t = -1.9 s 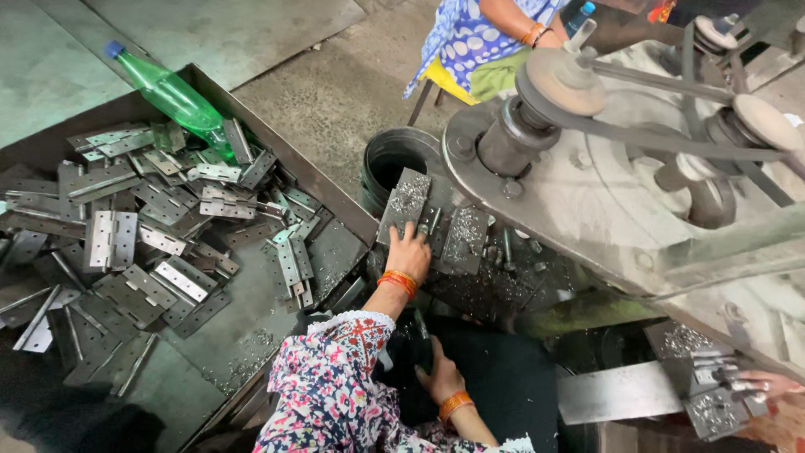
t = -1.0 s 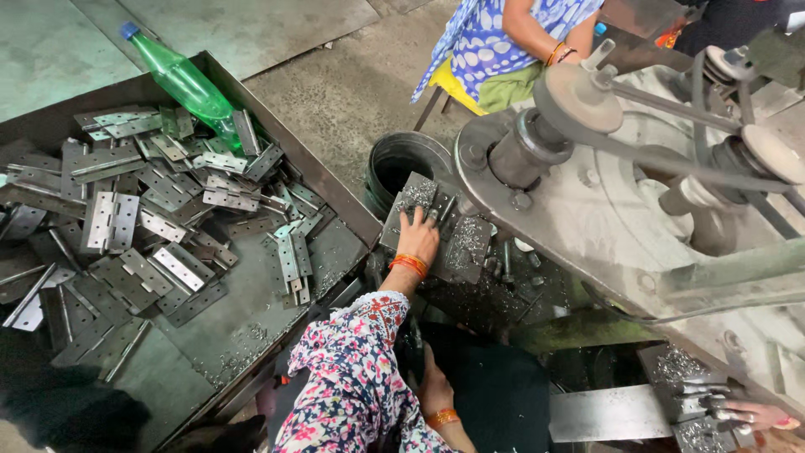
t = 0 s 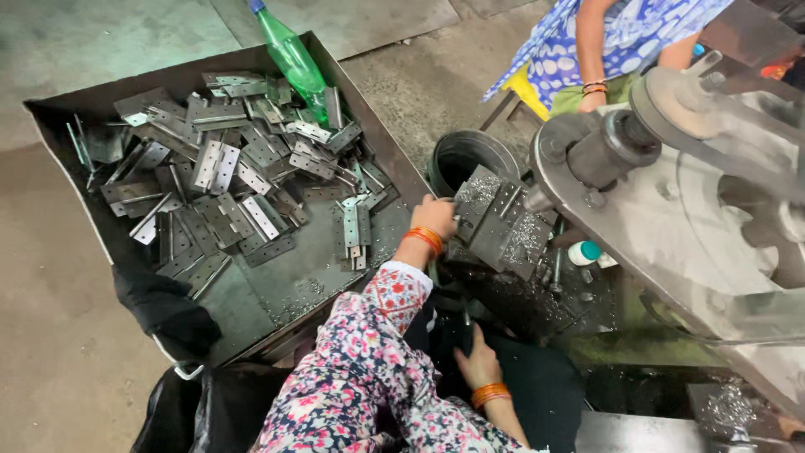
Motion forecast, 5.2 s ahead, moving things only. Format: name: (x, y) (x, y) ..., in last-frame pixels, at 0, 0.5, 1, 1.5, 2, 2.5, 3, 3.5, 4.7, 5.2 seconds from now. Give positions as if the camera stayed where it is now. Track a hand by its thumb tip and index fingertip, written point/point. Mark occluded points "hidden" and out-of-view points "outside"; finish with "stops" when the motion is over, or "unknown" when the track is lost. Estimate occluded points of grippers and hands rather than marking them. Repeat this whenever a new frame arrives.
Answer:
steel butt hinge: (356, 226) (348, 219) (380, 206) (484, 243) (490, 225) (490, 223) (495, 221) (500, 211) (500, 201) (485, 239)
bent metal lever with dark grip: (465, 317) (461, 300) (467, 300) (472, 307) (467, 312) (471, 303) (467, 311) (462, 319) (455, 324) (469, 309)
left hand: (451, 219)/(453, 210) (349, 236)/(333, 221) (372, 219)/(367, 192) (465, 262)/(461, 255) (475, 252)/(471, 249) (477, 252)/(474, 246) (477, 249)/(474, 244) (484, 241)/(483, 235) (490, 227)/(490, 219) (465, 274)/(463, 265)
right hand: (455, 349)/(474, 320) (458, 339)/(476, 310) (458, 336)/(478, 307) (458, 338)/(477, 309) (458, 345)/(478, 316) (465, 336)/(482, 308) (457, 345)/(478, 314) (448, 359)/(471, 327) (444, 357)/(467, 331) (460, 338)/(479, 308)

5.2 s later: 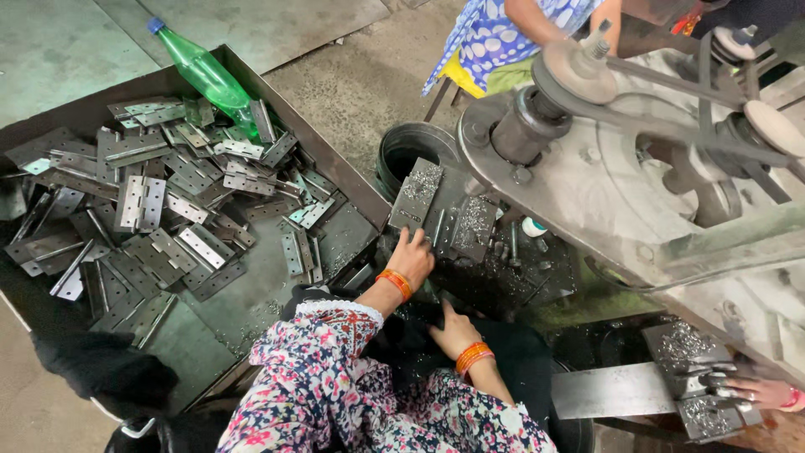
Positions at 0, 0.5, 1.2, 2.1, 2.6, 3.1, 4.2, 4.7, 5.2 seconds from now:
steel butt hinge: (434, 229) (432, 231) (440, 219) (435, 214) (432, 213) (431, 212) (433, 206) (437, 196) (442, 187)
bent metal lever with dark grip: (435, 299) (433, 289) hidden (437, 304) (436, 301) (429, 309) (423, 320) (424, 318) (431, 311)
left hand: (425, 266)/(422, 257) (433, 248)/(437, 234) (435, 240)/(436, 229) (433, 236)/(431, 232) (434, 239)/(432, 234) (438, 240)/(435, 235) (439, 230)/(436, 225) (442, 222)/(438, 219) (442, 223)/(440, 217)
right hand: (429, 329)/(445, 297) (439, 304)/(455, 278) (448, 263)/(451, 244) (433, 336)/(451, 303) (434, 328)/(446, 298) (426, 343)/(442, 311) (416, 352)/(433, 321) (420, 349)/(438, 317) (426, 345)/(443, 312)

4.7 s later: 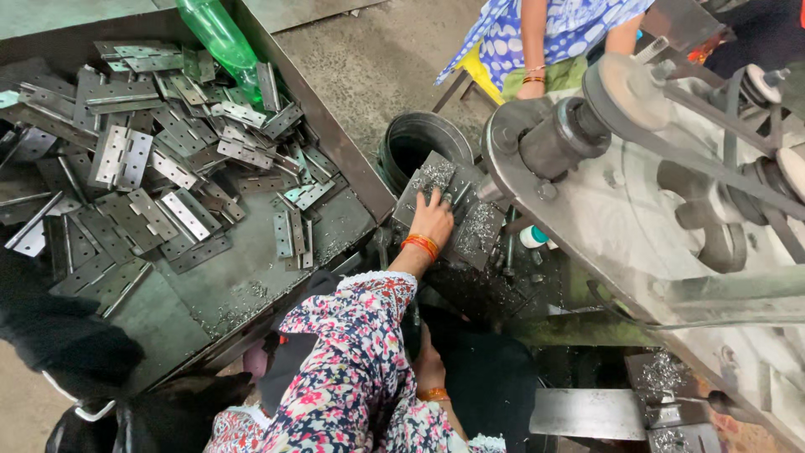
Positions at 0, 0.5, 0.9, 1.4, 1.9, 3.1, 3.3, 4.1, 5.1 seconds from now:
steel butt hinge: (454, 198) (461, 189) (468, 186) (468, 186) (468, 186) (468, 186) (468, 186) (468, 186) hidden
steel butt hinge: (288, 234) (288, 234) (288, 234) (293, 230) (292, 201) (450, 220) (450, 211) (453, 201) (454, 194)
bent metal lever with dark grip: (415, 317) (423, 311) (422, 307) (423, 292) (425, 288) (431, 301) (430, 300) (428, 300) (419, 310)
left hand: (448, 222)/(444, 218) (448, 222)/(446, 215) (432, 211)/(436, 192) (304, 244)/(290, 228) (290, 204)/(283, 198) (446, 254)/(448, 249) (445, 244)/(444, 244) (439, 229)/(437, 225) (443, 218)/(441, 210)
right hand: (408, 348)/(430, 317) (414, 345)/(435, 312) (412, 346)/(434, 312) (421, 330)/(439, 299) (420, 328)/(438, 297) (423, 329)/(441, 299) (424, 329)/(442, 298) (423, 332)/(441, 300) (411, 347)/(432, 311)

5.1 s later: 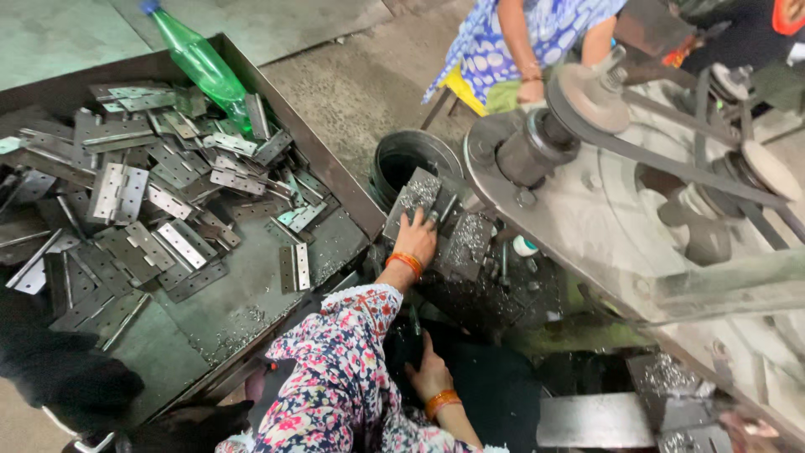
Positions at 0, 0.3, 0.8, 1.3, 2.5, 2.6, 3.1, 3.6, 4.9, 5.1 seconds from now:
steel butt hinge: (441, 211) (443, 213) (445, 206) (447, 210) (466, 248) (472, 250) (437, 235) (434, 228) (438, 218) (437, 219)
left hand: (433, 235)/(432, 227) (431, 237)/(432, 226) (436, 235)/(436, 226) (437, 235)/(435, 231) (434, 243)/(437, 237) (439, 238)/(442, 229) (427, 262)/(425, 252) (429, 251)/(427, 245) stops
right hand: (410, 365)/(429, 327) (404, 369)/(423, 336) (416, 353)/(434, 321) (417, 350)/(436, 319) (470, 271)/(481, 261) (476, 269)/(486, 262) (439, 290)/(449, 269) (407, 368)/(426, 331) (403, 365)/(423, 333) (411, 363)/(429, 329)

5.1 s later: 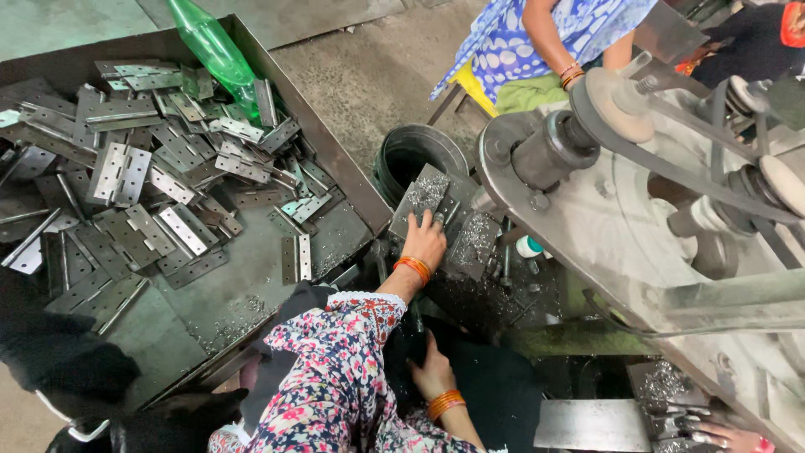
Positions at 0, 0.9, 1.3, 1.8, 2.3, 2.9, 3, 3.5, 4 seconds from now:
steel butt hinge: (445, 215) (450, 208) (460, 197) stops
steel butt hinge: (296, 258) (296, 258) (296, 258) (285, 260) (309, 226) (440, 239) (439, 235) (442, 229) (447, 224)
bent metal lever with dark grip: (419, 323) (420, 324) (421, 324) (413, 311) (424, 297) (430, 306) (429, 304) (429, 308) (429, 314)
left hand: (439, 242)/(436, 236) (443, 240)/(440, 234) (426, 222)/(428, 205) (296, 277)/(291, 265) (316, 224)/(313, 220) (434, 260)/(432, 243) (435, 256)/(433, 238) (440, 257)/(435, 250) (439, 256)/(442, 242)
right hand: (412, 359)/(431, 326) (413, 358)/(432, 326) (412, 359)/(432, 326) (418, 346)/(429, 317) (427, 331)/(435, 303) (428, 328)/(433, 301) (428, 327)/(434, 301) (427, 331)/(437, 309) (425, 339)/(439, 309)

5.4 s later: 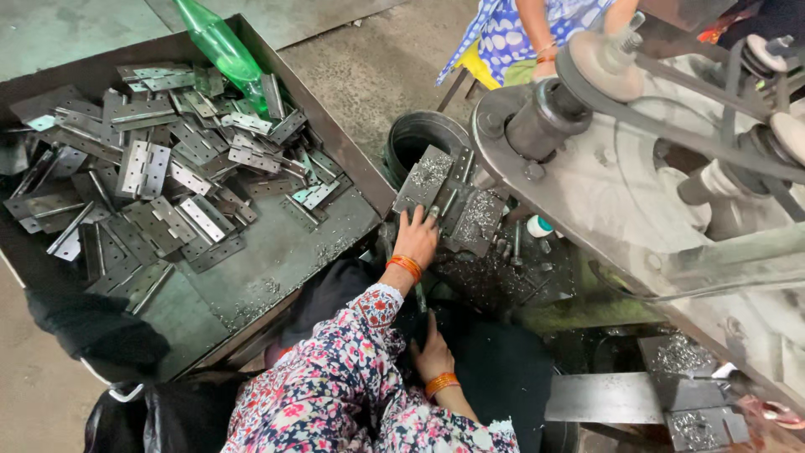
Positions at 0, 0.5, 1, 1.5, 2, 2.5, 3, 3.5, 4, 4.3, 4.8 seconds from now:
steel butt hinge: (445, 205) (440, 201) (443, 202) (448, 197) (446, 194) (451, 182) (448, 187) (429, 222) (441, 242) (467, 231) (440, 220)
left hand: (432, 234)/(432, 226) (432, 228)/(432, 220) (437, 222)/(435, 219) (438, 222)/(439, 213) (436, 223)/(435, 220) (442, 212)/(441, 205) (441, 216)/(440, 212) (415, 255)/(418, 244) (422, 240)/(421, 226) (433, 231)/(436, 219) (436, 238)/(432, 229)
right hand: (411, 344)/(434, 312) (405, 350)/(427, 318) (422, 342)/(431, 310) (415, 346)/(432, 313) (423, 333)/(441, 302) (415, 341)/(431, 308) (424, 333)/(439, 302) (421, 325)/(437, 291) (455, 276)/(480, 252) (482, 245)/(495, 236) (450, 268)/(449, 242)

